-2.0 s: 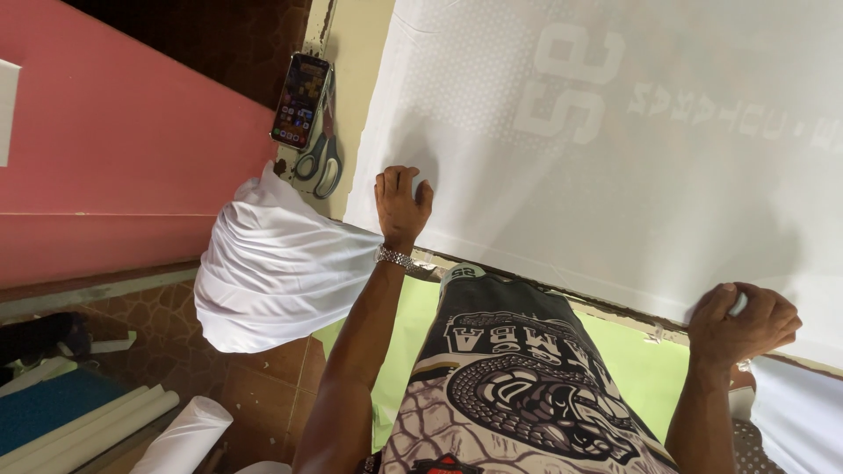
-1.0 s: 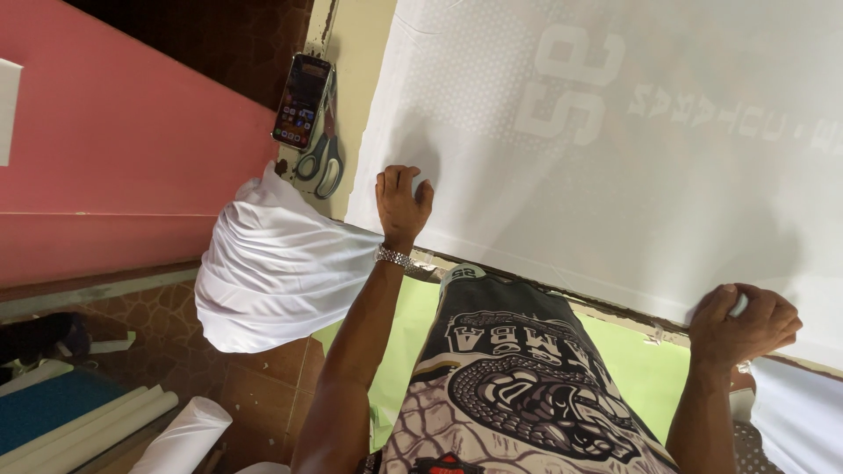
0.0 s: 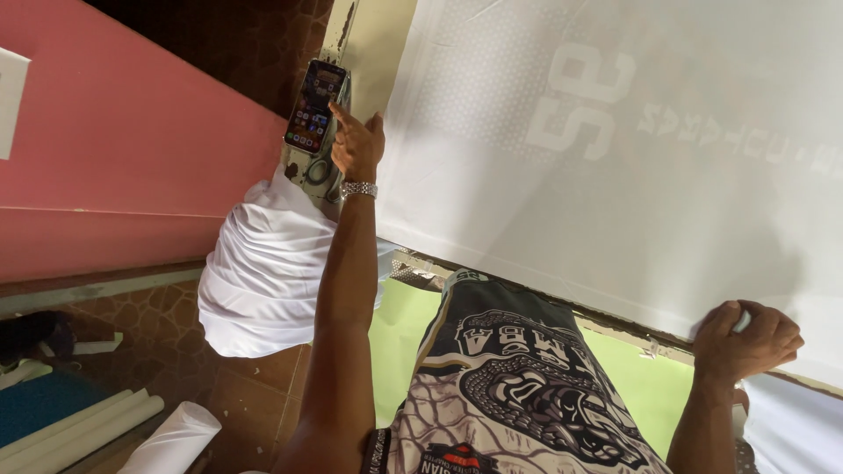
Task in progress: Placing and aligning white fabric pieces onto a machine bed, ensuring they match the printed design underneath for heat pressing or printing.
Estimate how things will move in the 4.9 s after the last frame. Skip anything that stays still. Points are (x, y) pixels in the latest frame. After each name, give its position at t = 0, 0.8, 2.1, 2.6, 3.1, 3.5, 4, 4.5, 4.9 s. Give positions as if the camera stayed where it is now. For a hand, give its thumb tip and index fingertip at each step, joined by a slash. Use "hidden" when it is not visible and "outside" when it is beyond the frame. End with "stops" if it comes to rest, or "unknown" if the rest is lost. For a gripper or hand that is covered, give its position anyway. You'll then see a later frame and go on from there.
left hand: (379, 114)/(328, 104) (382, 114)/(327, 101) (389, 216)/(384, 198) (380, 213)/(374, 199) (511, 241)/(509, 230) (519, 246)/(525, 231) (450, 245)/(437, 234) (600, 263)/(610, 251) (485, 242)/(487, 227)

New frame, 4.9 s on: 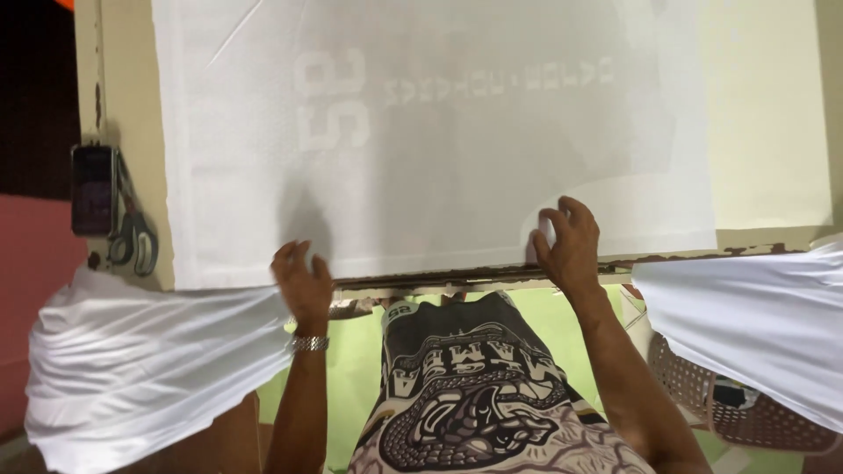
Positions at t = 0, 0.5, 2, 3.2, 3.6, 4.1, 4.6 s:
left hand: (318, 257)/(311, 242) (309, 250)/(308, 244) (415, 233)/(404, 220) stops
right hand: (537, 228)/(543, 213) (511, 226)/(515, 219) (495, 221)/(500, 216) stops

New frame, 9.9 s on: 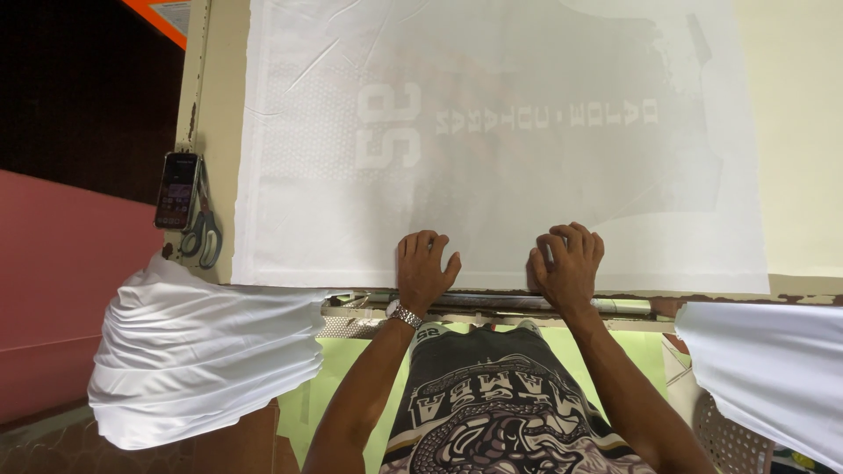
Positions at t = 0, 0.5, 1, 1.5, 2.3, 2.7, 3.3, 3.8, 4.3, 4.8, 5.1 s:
white fabric sheet over printed jersey design: (493, 121) (493, 121) (493, 121) (493, 121) (493, 121) (490, 124) (477, 68) (467, 33) (466, 25) stops
left hand: (454, 252)/(446, 242) (454, 252)/(446, 242) (454, 252)/(446, 242) (420, 254)/(410, 238) (384, 283)/(358, 257) (384, 285)/(357, 263) (368, 216)/(345, 201) (357, 178)/(336, 163) (356, 169)/(335, 155) stops
right hand: (536, 247)/(542, 241) (536, 247)/(542, 241) (535, 248)/(542, 241) (579, 250)/(586, 244) (601, 285)/(622, 267) (604, 292)/(621, 268) (587, 228)/(602, 208) (570, 185)/(586, 181) (567, 175)/(584, 171) (572, 176)/(586, 158) (570, 173)/(586, 158)

